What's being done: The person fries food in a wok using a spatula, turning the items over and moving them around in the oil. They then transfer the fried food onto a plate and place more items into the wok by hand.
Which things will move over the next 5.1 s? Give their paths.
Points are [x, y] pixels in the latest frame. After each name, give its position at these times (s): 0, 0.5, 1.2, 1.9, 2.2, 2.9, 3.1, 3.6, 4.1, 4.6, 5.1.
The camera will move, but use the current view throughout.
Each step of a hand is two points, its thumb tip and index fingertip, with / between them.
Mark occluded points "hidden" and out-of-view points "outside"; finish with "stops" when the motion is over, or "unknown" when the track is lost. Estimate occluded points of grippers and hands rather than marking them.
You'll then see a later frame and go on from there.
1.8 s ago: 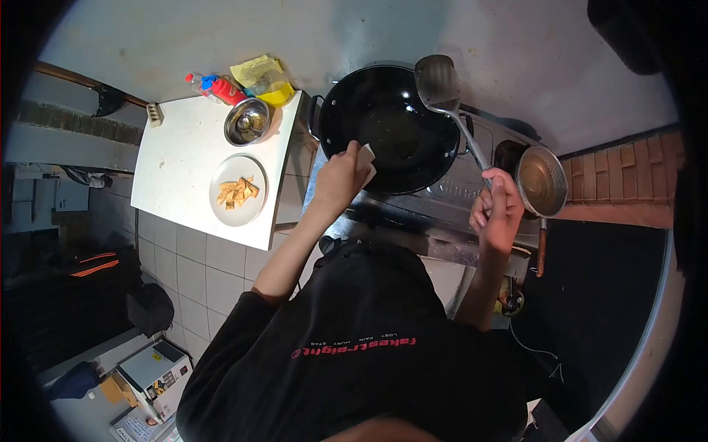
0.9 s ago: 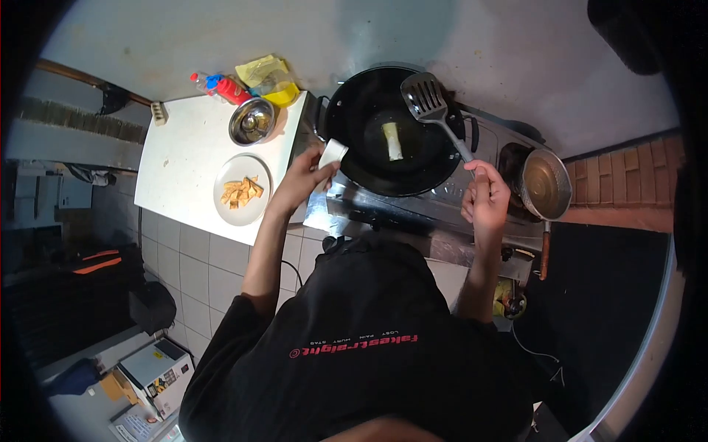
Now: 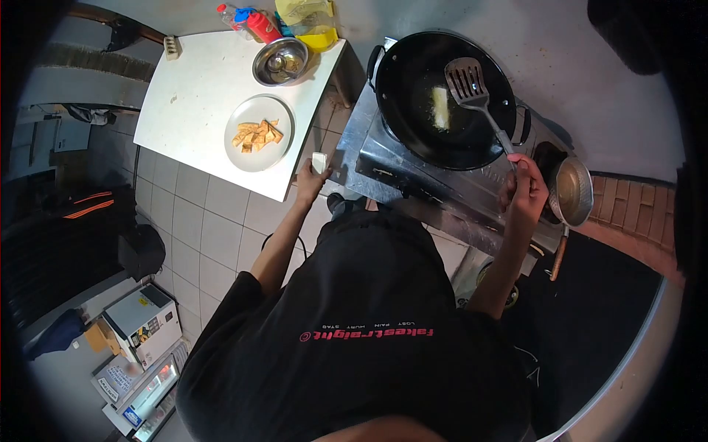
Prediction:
slotted metal spatula: [487, 114] [492, 121] [483, 120] [479, 136] [488, 118] [462, 92] [454, 92] [457, 93] [475, 105] [464, 96] [486, 108]
long pale spring roll: [440, 108] [440, 108] [440, 108] [440, 108] [440, 108] [429, 104] [431, 105] [430, 104] [430, 102] [420, 102] [428, 103]
short white spring roll: [320, 162] [325, 167] [265, 148] [267, 154] [264, 150] [261, 159] stops
left hand: [331, 171]/[321, 166] [336, 176]/[321, 172] [263, 155]/[253, 149] [262, 161]/[251, 146] [266, 146]/[261, 138] [319, 164]/[321, 160] [314, 162]/[317, 157] [308, 161]/[311, 157] [308, 158]/[312, 153] stops
right hand: [524, 161]/[511, 158] [518, 153]/[507, 150] [516, 151]/[506, 147] [516, 148]/[507, 151] [519, 118]/[519, 122] [485, 77]/[488, 87] [470, 77]/[473, 82] [476, 80]/[479, 85] [505, 87]/[504, 97] [497, 79]/[496, 87] [509, 94]/[512, 102]

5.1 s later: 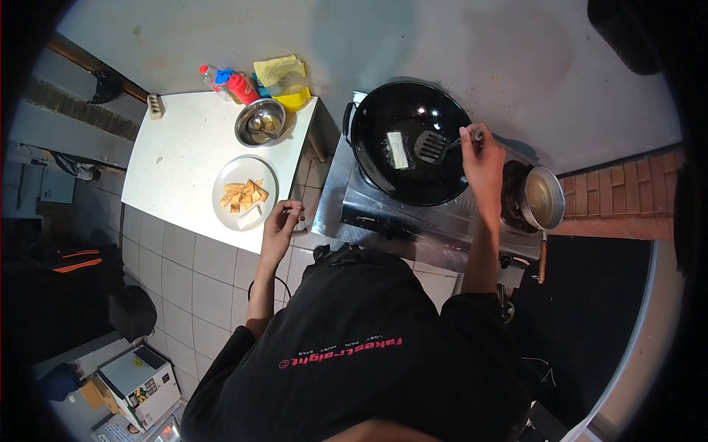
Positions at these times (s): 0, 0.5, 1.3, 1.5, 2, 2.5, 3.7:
slotted metal spatula: [448, 146] [455, 147] [435, 155] [434, 150] [435, 153] [430, 149] [422, 140]
long pale spring roll: [397, 150] [397, 150] [397, 150] [410, 150] [416, 151] [420, 153] [413, 138]
left hand: [297, 209]/[301, 205] [306, 204]/[310, 202] [302, 199]/[305, 197] [314, 195]/[317, 193] [340, 197]/[340, 192] unknown
right hand: [466, 130]/[470, 136] [465, 141]/[466, 137] [455, 163]/[450, 172] [443, 161]/[446, 166] [444, 161]/[446, 164] [438, 155]/[440, 159] [429, 153]/[432, 155]

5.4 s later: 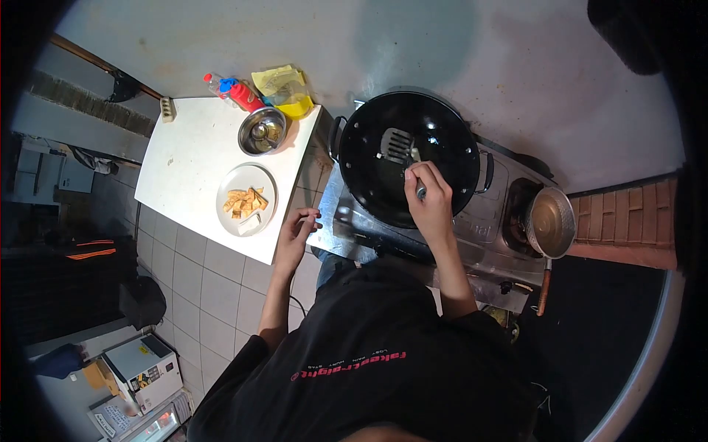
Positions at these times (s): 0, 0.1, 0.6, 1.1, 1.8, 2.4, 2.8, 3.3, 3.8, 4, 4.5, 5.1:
slotted metal spatula: [408, 159] [410, 157] [411, 161] [454, 170] [435, 175] [449, 173] [455, 173] [447, 181] [466, 173] [467, 165] [454, 162] [442, 161]
long pale spring roll: [408, 151] [408, 152] [411, 153] [416, 167] [402, 169] stops
right hand: [408, 173]/[412, 176] [412, 173]/[416, 176] [411, 174]/[416, 177] [460, 173]/[465, 180] [446, 176]/[448, 184] [458, 177]/[460, 185] [464, 172]/[467, 182] [453, 176]/[458, 179] [472, 154]/[481, 161] [472, 139]/[481, 150] [463, 137]/[468, 147] [455, 147]/[458, 157]

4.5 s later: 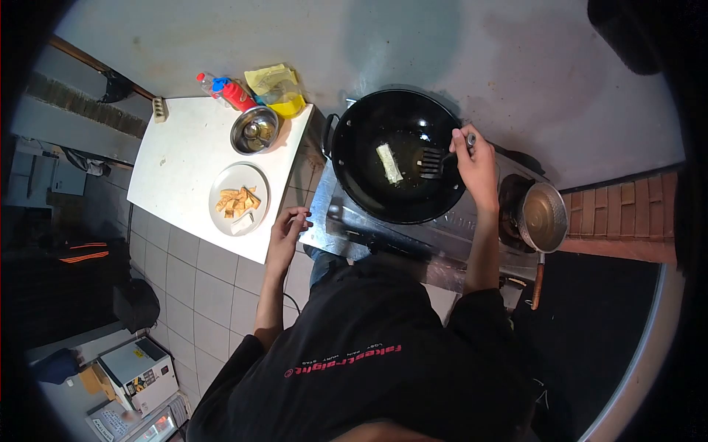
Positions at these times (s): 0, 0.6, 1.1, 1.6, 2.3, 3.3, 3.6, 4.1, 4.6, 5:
slotted metal spatula: [446, 158] [434, 156] [457, 166] [437, 166] [429, 161] [426, 167] stops
right hand: [455, 133]/[460, 143] [447, 143]/[450, 152] [467, 150]/[472, 161] [453, 151]/[455, 161] [461, 154]/[455, 165] unknown

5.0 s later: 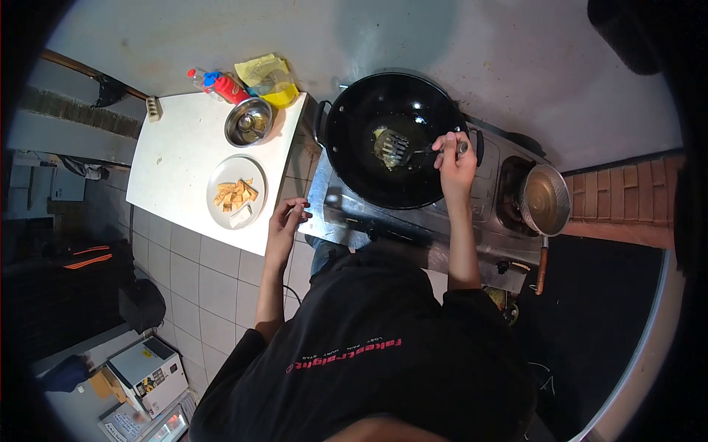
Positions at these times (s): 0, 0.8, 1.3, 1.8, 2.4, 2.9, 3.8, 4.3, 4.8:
slotted metal spatula: [419, 151] [420, 151] [422, 151] [437, 145] [440, 144] [454, 141] [441, 139] [434, 140] [444, 137]
long pale spring roll: [387, 147] [388, 146] [392, 146] [411, 143] [415, 142] [413, 140] [407, 138] [391, 142] [387, 147]
right hand: [451, 134]/[442, 147] [451, 134]/[442, 145] [450, 134]/[443, 146] [459, 130]/[456, 143] [461, 131]/[458, 143] [476, 132]/[472, 144] [452, 130]/[454, 137] [452, 129]/[452, 139] [464, 129]/[460, 139]

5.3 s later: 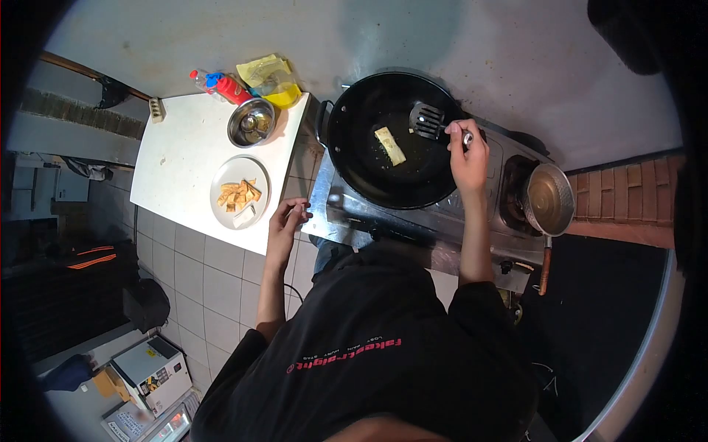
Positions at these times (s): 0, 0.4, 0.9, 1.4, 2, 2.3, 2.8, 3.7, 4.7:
slotted metal spatula: [442, 128] [433, 133] [412, 143] [403, 150] [413, 156] [418, 165] [444, 163] [424, 171] [423, 172]
long pale spring roll: [389, 146] [389, 146] [392, 150] [393, 151] [398, 152] stops
right hand: [453, 125]/[454, 130] [447, 130]/[447, 135] [417, 171]/[424, 170] [405, 197]/[409, 191] [415, 208]/[415, 202] [420, 219]/[421, 213] [449, 197]/[450, 198] [440, 174]/[443, 175] [437, 175]/[441, 177]

